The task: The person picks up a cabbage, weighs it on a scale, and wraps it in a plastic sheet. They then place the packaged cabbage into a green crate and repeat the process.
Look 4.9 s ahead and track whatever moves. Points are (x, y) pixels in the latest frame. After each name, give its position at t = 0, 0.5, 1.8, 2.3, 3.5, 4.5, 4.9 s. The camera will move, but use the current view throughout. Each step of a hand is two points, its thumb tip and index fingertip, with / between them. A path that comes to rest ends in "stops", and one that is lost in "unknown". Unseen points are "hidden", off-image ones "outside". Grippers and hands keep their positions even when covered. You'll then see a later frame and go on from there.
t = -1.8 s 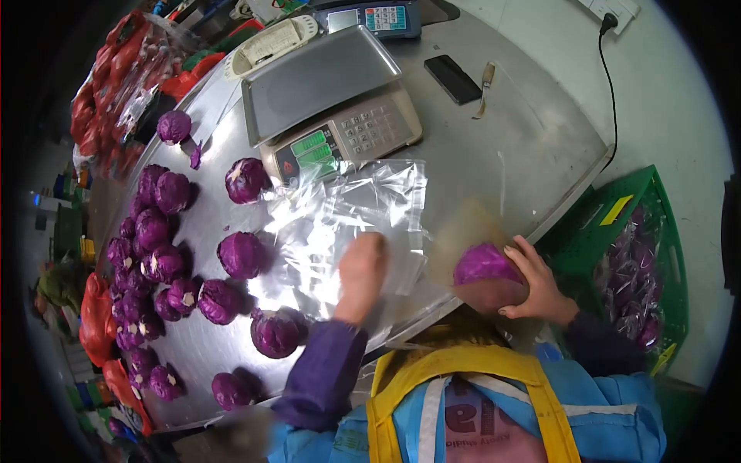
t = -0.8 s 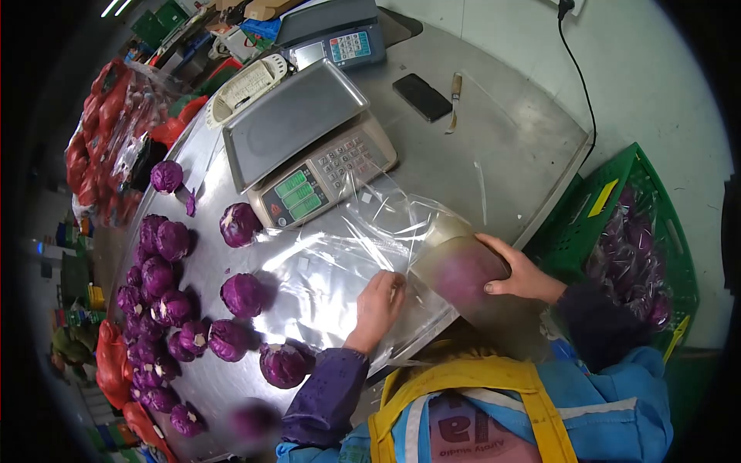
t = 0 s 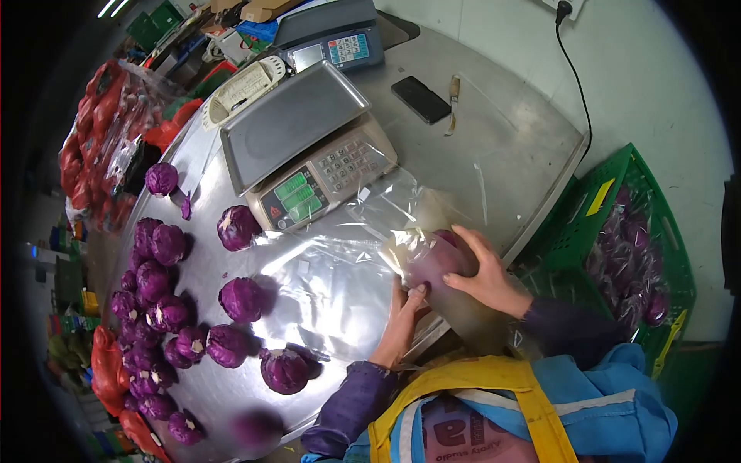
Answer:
purple cabbage: (437, 262) (407, 263) (422, 229) (446, 256) (409, 198) stops
tan translucent plastic sheet: (449, 273) (426, 290) (438, 275) (477, 215) (512, 112) stops
clear plastic bag: (399, 231) (378, 227) (429, 262) (472, 272) (420, 242) (433, 233) (424, 217)
left hand: (421, 285)/(409, 269) (373, 289)/(376, 289) (415, 312)/(415, 315) (447, 226)/(459, 240) (401, 310)/(414, 309) (402, 271)/(424, 254) (385, 252)/(388, 249)
right hand: (449, 277)/(457, 228) (437, 245)/(442, 243) (494, 309)/(486, 307) (529, 232)/(531, 219) (423, 324)/(427, 313) (497, 244)/(485, 229) (469, 252)/(469, 245)

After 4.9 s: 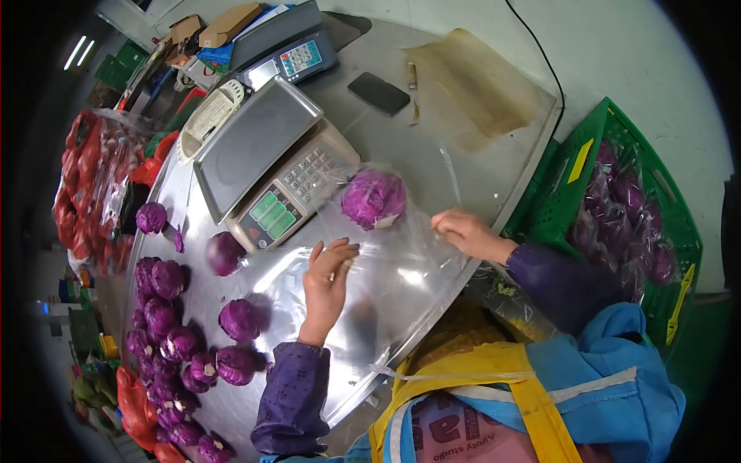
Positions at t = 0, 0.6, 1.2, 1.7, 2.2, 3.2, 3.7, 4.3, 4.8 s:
purple cabbage: (373, 198) (402, 279) (409, 300) (400, 298) (585, 237) (649, 280) hidden hidden hidden
tan translucent plastic sheet: (475, 88) (475, 88) (475, 88) (475, 88) (475, 88) (475, 88) (475, 88) (475, 88) (398, 237)
clear plastic bag: (391, 214) (396, 285) (404, 306) (403, 309) (617, 246) (649, 280) hidden hidden hidden
left hand: (350, 259)/(354, 255) (325, 306)/(336, 315) (352, 344)/(352, 340) (388, 290)/(382, 272) (574, 249)/(557, 212) (466, 247)/(460, 237) (405, 356)/(417, 350) (389, 440)/(390, 438) (196, 378)/(195, 372)
right hand: (444, 242)/(442, 235) (461, 244)/(465, 254) (434, 271)/(438, 279) (421, 273)/(414, 264) (630, 260)/(629, 223) (647, 294)/(653, 285) (654, 159)/(653, 151) (467, 92)/(464, 80) (352, 233)/(340, 213)

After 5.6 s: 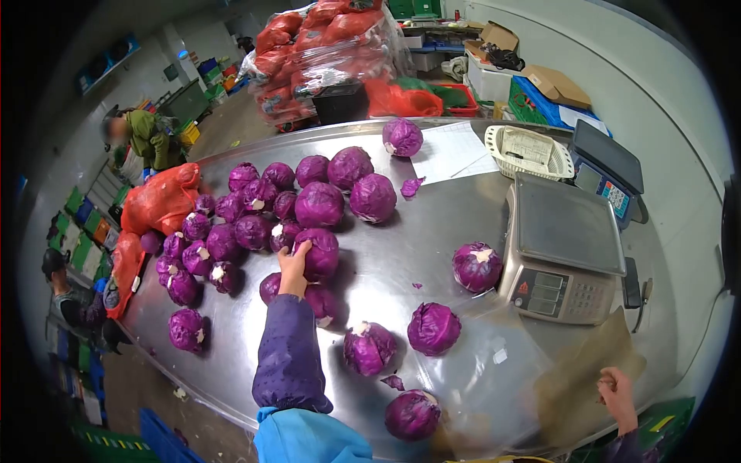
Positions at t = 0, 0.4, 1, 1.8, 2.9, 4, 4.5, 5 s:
purple cabbage: (316, 252) (384, 260) (566, 356) (580, 367) (595, 395) (604, 431) (597, 443) (598, 435)
tan translucent plastic sheet: (570, 382) (582, 379) (587, 371) (564, 363) (576, 383) (583, 422) (577, 423) (578, 431)
clear plastic bag: (486, 370) (486, 370) (486, 370) (486, 370) (486, 370) (490, 381) (518, 364) (557, 366)
left hand: (310, 241)/(290, 242) (360, 257)/(373, 252) (591, 362)/(576, 338) (541, 367)/(526, 345) (589, 388)/(576, 378) (506, 419)/(509, 414) (563, 388)/(563, 385) (603, 399)/(615, 392)
right hand: (601, 386)/(603, 375) (613, 401)/(628, 385) (591, 426)/(587, 423) (624, 357)/(630, 339) (603, 394)/(624, 359) (594, 454)/(625, 412) outside/(618, 428) (592, 454)/(614, 414)

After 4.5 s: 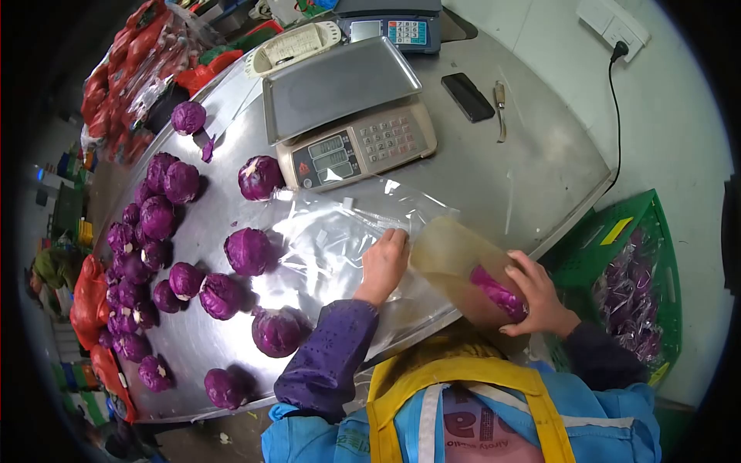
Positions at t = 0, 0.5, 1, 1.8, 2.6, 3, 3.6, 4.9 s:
purple cabbage: (493, 293) (483, 283) (492, 267) (453, 285) (462, 215) (450, 199) (434, 179) (434, 179)
tan translucent plastic sheet: (469, 272) (470, 281) (467, 270) (443, 271) (475, 195) (497, 197) (611, 140) (558, 149)
clear plastic bag: (370, 237) (409, 221) (449, 192) (451, 229) (478, 228) (492, 229) (491, 228) (462, 224)
left hand: (404, 243)/(402, 239) (448, 238)/(460, 224) (448, 245)/(447, 239) (418, 294)/(417, 295) (423, 201)/(436, 225) (485, 201)/(491, 216) (455, 286)/(460, 285) (416, 285)/(431, 293)
right hand: (504, 325)/(511, 266) (491, 309)/(494, 249) (499, 292)/(513, 233) (504, 278)/(502, 275) (558, 206)/(549, 206) (599, 215)/(602, 211) (571, 174)/(584, 136) (628, 274)/(649, 242)

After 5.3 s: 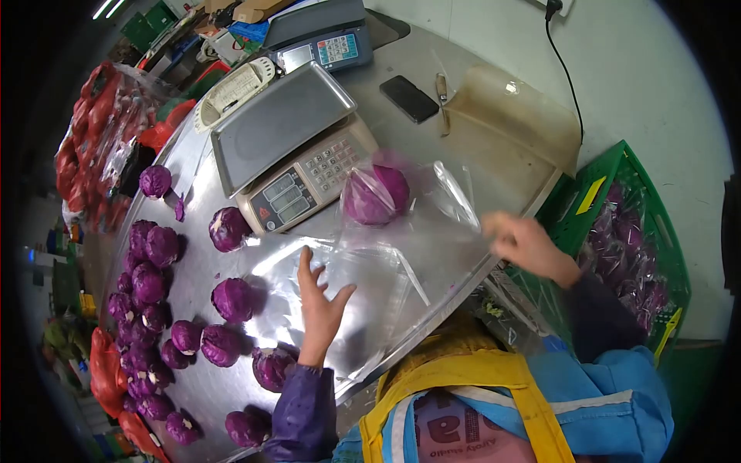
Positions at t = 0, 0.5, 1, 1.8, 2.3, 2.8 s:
purple cabbage: (375, 194) (375, 191) (376, 198) (410, 269) (409, 268) (411, 263)
clear plastic bag: (405, 206) (393, 200) (393, 211) (408, 279) (413, 280) (406, 272)
left hand: (355, 288)/(311, 252) (345, 231)/(350, 210) (320, 257)/(338, 245) (350, 292)/(372, 301) (386, 349)/(365, 316) (348, 289)/(366, 294)
right hand: (495, 252)/(486, 224) (411, 188)/(408, 186) (414, 203)/(411, 196) (459, 264)/(460, 260) (464, 251)/(464, 253) (456, 251)/(458, 244)

